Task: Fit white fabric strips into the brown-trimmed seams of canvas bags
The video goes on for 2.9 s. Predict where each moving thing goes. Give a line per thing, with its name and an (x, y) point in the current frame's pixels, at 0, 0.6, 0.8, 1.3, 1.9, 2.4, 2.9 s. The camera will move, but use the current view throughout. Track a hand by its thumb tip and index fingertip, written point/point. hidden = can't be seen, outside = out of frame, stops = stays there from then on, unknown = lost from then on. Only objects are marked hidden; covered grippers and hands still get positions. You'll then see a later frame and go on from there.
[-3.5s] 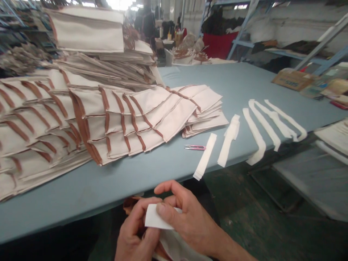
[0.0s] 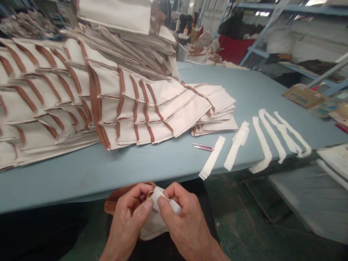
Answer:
brown-trimmed canvas bag: (151, 221) (144, 228) (144, 247) (151, 250) (170, 248) (173, 241) (167, 244)
white fabric strip: (167, 202) (159, 220) (166, 246) outside (159, 254) (158, 244) (154, 251)
left hand: (154, 197)/(153, 198) (147, 195)/(142, 205) (140, 204)/(135, 221) (139, 221)/(133, 238) (151, 210)/(147, 231) (151, 214)/(153, 213) (133, 217)/(153, 212)
right hand: (160, 198)/(165, 208) (156, 201)/(161, 202) (131, 229)/(126, 192) (122, 239)/(145, 216) (142, 222)/(151, 206) (157, 213)/(164, 219) (149, 216)/(158, 217)

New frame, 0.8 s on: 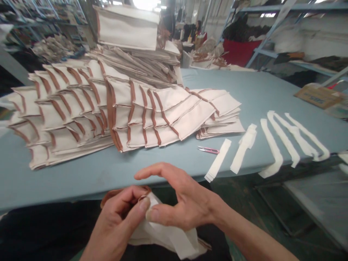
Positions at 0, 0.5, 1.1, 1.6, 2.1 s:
brown-trimmed canvas bag: (155, 232) (160, 238) (177, 236) (179, 230) (175, 233)
white fabric strip: (173, 233) (159, 250) (168, 239) (166, 232) (163, 238)
left hand: (150, 198)/(146, 213) (149, 212)/(144, 229) (160, 202)/(157, 221) (160, 207)/(162, 206) (144, 210)/(162, 205)
right hand: (144, 214)/(140, 185) (136, 226)/(155, 209) (153, 212)/(160, 200) (165, 206)/(171, 211) (158, 207)/(166, 210)

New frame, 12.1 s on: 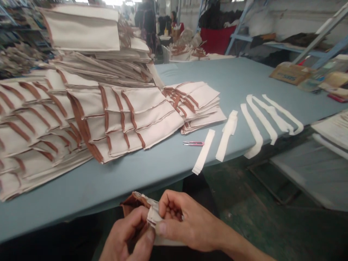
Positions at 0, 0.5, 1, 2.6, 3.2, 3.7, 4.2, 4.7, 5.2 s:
brown-trimmed canvas bag: (160, 228) (162, 231) (166, 223) (161, 215) (165, 224) (162, 223) (159, 223) (167, 244) (152, 246)
right hand: (154, 237)/(162, 221) (157, 237)/(165, 222) (161, 224)/(170, 219) (159, 224)/(162, 217) (174, 225)/(168, 213) unknown

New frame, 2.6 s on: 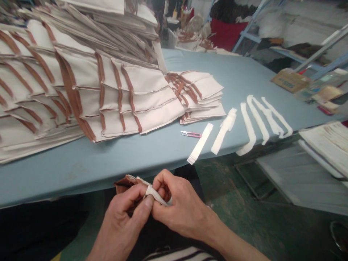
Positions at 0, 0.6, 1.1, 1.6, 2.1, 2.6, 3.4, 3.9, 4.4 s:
brown-trimmed canvas bag: (154, 196) (158, 201) (157, 200) (155, 199) (164, 219) (143, 221) (144, 201) (161, 199) (180, 187)
left hand: (152, 193)/(154, 210) (152, 186)/(152, 206) unknown
right hand: (151, 204)/(155, 198) (166, 206)/(160, 195) unknown

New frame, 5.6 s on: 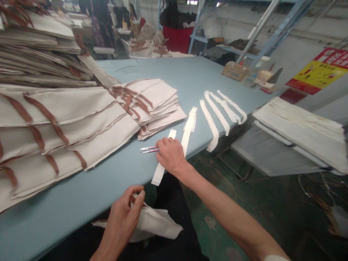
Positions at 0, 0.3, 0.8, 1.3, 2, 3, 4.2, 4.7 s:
pink thread snips: (150, 149) (141, 147) (127, 151) (131, 150) stops
stack of white fabric strips: (163, 161) (163, 161) (163, 161) (164, 157) (156, 157) (154, 160) (151, 164) (153, 159)
left hand: (143, 190)/(143, 190) (142, 191)/(143, 192) (140, 193)/(142, 197) (158, 187)/(159, 191) (140, 176)/(138, 190) (139, 190)/(140, 181) stops
right hand: (160, 150)/(159, 148) (149, 143)/(149, 144) (132, 149)/(131, 149) (171, 174)/(165, 166) (156, 170)/(151, 161) (147, 172)/(150, 171) (172, 121)/(169, 124) unknown

